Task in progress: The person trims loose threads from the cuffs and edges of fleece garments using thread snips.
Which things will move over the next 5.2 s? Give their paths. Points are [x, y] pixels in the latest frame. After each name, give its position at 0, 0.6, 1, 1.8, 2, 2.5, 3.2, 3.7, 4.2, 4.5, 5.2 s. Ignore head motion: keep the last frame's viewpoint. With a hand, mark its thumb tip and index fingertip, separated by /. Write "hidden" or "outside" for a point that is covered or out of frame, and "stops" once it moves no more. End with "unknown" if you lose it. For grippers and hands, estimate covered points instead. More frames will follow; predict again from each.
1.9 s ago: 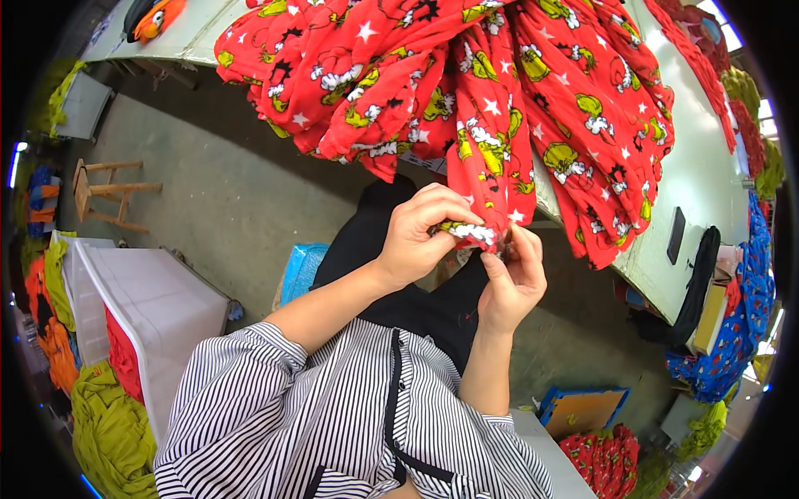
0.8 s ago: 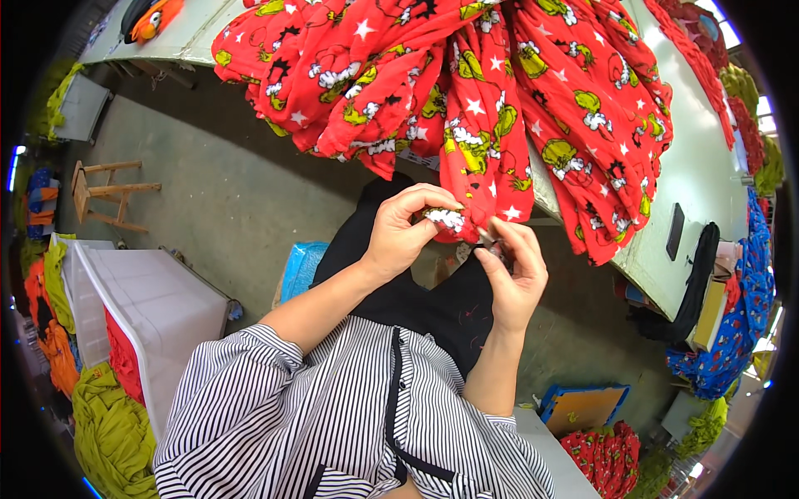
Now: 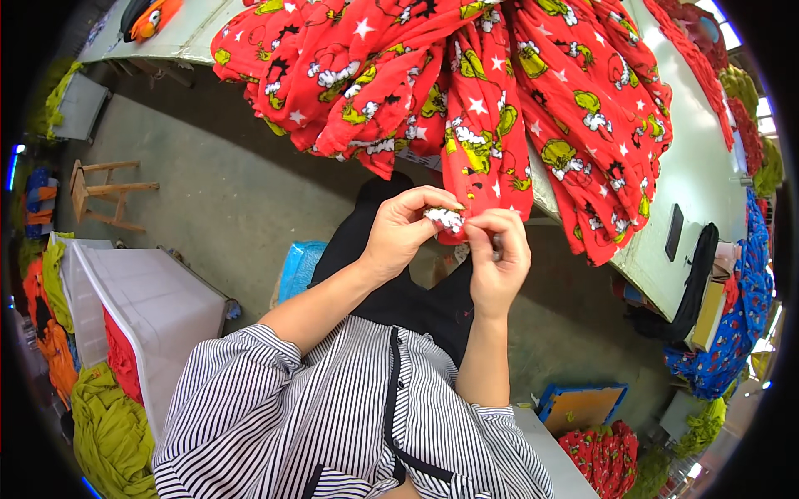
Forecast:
metal thread snips: [497, 246] [480, 239] [488, 243] [514, 248] [499, 243] [485, 231] [514, 254] [494, 237] [489, 235] [493, 245] [493, 233]
left hand: [435, 227]/[454, 208] [437, 224]/[455, 206] [442, 221]/[457, 203] [442, 203]/[459, 207] [441, 197]/[459, 202] [443, 199]/[461, 201] [446, 208]/[466, 208] [443, 209]/[464, 207] [448, 218]/[467, 214] [450, 217]/[464, 222] [446, 207]/[464, 209]
right hand: [471, 228]/[477, 224] [470, 245]/[483, 220] [472, 234]/[492, 196] [475, 242]/[485, 227] [486, 248]/[503, 219] [477, 237]/[491, 214] [491, 249]/[509, 226] [485, 240]/[500, 222] [482, 241]/[495, 222] [467, 233]/[482, 211] [483, 243]/[499, 219]

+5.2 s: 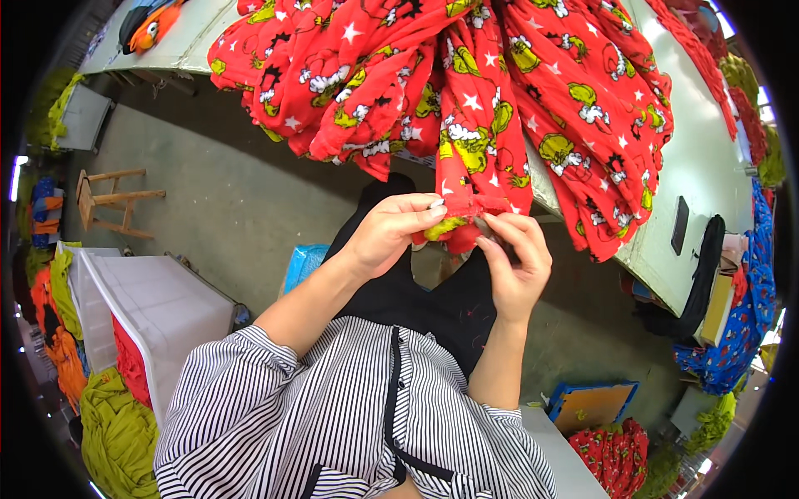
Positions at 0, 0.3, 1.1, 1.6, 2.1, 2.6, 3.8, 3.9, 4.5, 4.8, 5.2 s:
metal thread snips: [488, 231] [488, 231] [549, 260] [509, 257] [662, 226] hidden hidden hidden [628, 84] hidden outside
tied bundle of red printed fleece garments: [462, 72] [462, 72] [466, 72] [466, 72] [470, 40] [466, 10] outside [432, 8] [466, 22] [439, 11] outside
left hand: [440, 206]/[459, 208] [442, 207]/[455, 216] [444, 213]/[453, 223] [427, 232]/[420, 233] [452, 227]/[456, 205] [348, 115]/[361, 88] [285, 13]/outside [284, 20]/outside [291, 26]/[286, 27] [268, 9]/[262, 9] [316, 73]/[330, 50]
right hand: [479, 241]/[494, 216] [481, 241]/[494, 213] [490, 241]/[502, 230] [494, 237]/[503, 234] [649, 221]/[653, 213] [548, 126]/[562, 102] [578, 230]/[586, 208] [554, 228]/[560, 206] [592, 64]/[625, 47] unknown

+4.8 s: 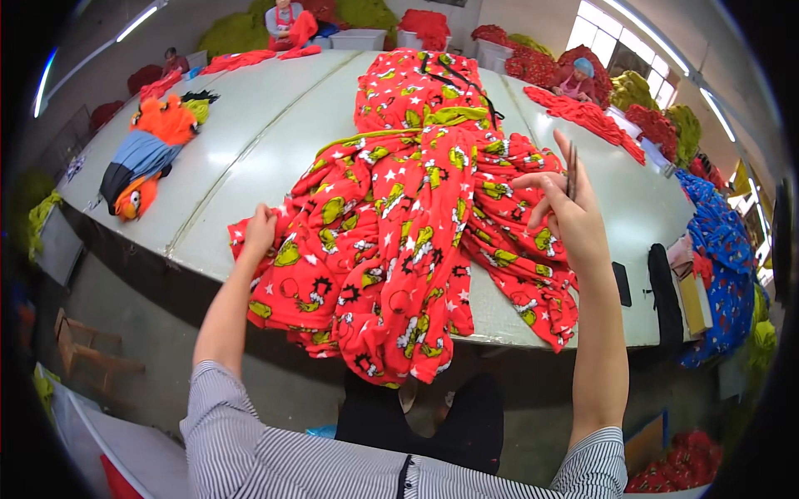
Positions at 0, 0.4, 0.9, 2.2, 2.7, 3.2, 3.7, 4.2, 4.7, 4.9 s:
metal thread snips: [572, 172] [531, 220] [520, 343] [568, 299] [561, 310] [550, 323] [543, 332] [508, 343] [512, 330] [535, 276]
tied bundle of red printed fleece garments: [418, 212] [433, 207] [454, 221] [453, 204] [441, 236] [453, 235] [450, 215] [457, 199] stops
left hand: [275, 215]/[268, 213] [385, 303]/[389, 282] [366, 290]/[339, 253] [414, 329]/[417, 327] [405, 341]/[412, 334] [382, 342]/[383, 336] [446, 325]/[448, 318] [418, 356]/[422, 350] [483, 326]/[492, 315] [445, 318]/[454, 307]
right hand: [548, 181]/[556, 142] [509, 229]/[518, 192] [504, 336]/[503, 329] [567, 293]/[570, 290] [472, 338]/[481, 313] [535, 321]/[540, 317] [526, 332]/[526, 326] [498, 345]/[498, 341] [499, 333]/[505, 314] [521, 277]/[536, 243]

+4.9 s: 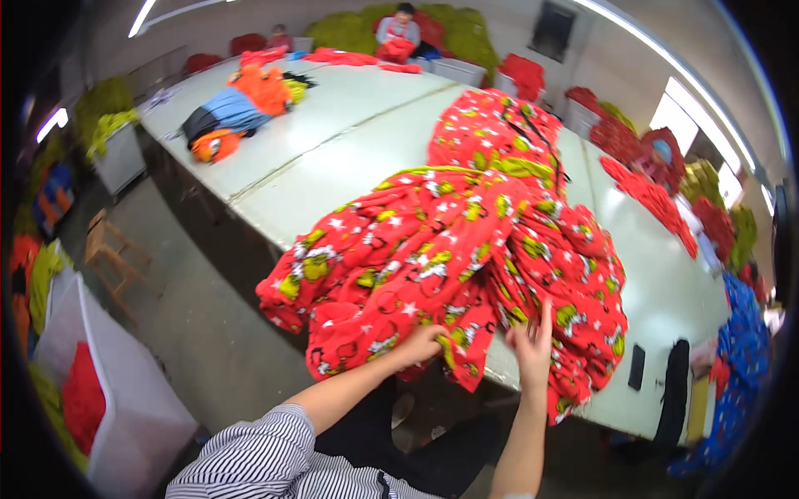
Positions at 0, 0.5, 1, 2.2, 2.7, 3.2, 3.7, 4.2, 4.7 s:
metal thread snips: [533, 329] [602, 182] [466, 374] [651, 353] hidden hidden hidden hidden hidden
left hand: [438, 346]/[451, 339] [429, 358]/[442, 349] [452, 361]/[463, 351] [439, 355]/[434, 350] [473, 362]/[470, 354] [456, 383]/[461, 375] [449, 398]/[457, 391] [441, 357]/[454, 348] [459, 355]/[466, 350]
right hand: [518, 325]/[545, 298] [580, 193]/[598, 173] [452, 374]/[471, 349] [637, 356]/[660, 349] [553, 360]/[562, 335] [484, 394]/[483, 385] [465, 406]/[469, 409] [491, 389]/[494, 384] [527, 384]/[528, 386]

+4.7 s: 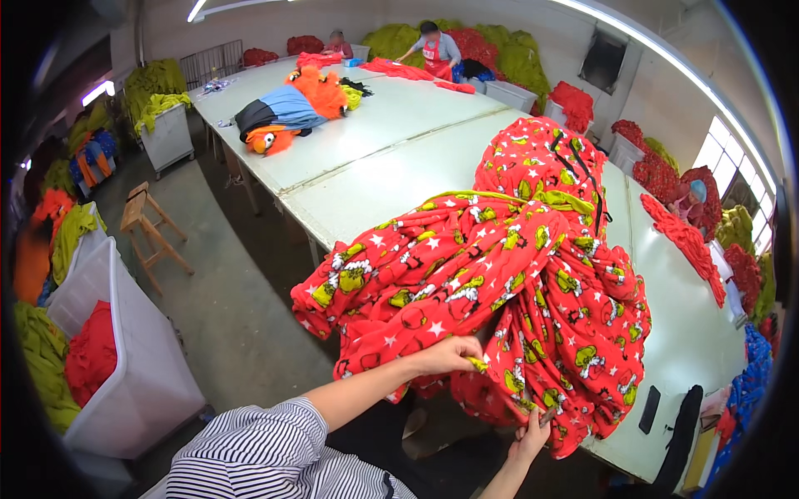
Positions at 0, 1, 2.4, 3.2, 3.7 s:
metal thread snips: hidden [528, 402] [519, 403] [610, 279] [630, 223]
tied bundle of red printed fleece garments: [509, 264] [503, 308] [502, 312] [516, 271] [533, 276]
left hand: [476, 370]/[483, 367] [488, 358]/[492, 363] [490, 367]/[493, 373] [482, 386]/[481, 387] [490, 379]/[488, 382]
right hand: [536, 409]/[537, 411] [503, 389]/[510, 384] [500, 393]/[509, 386] [587, 283]/[617, 262] [602, 250]/[614, 228]

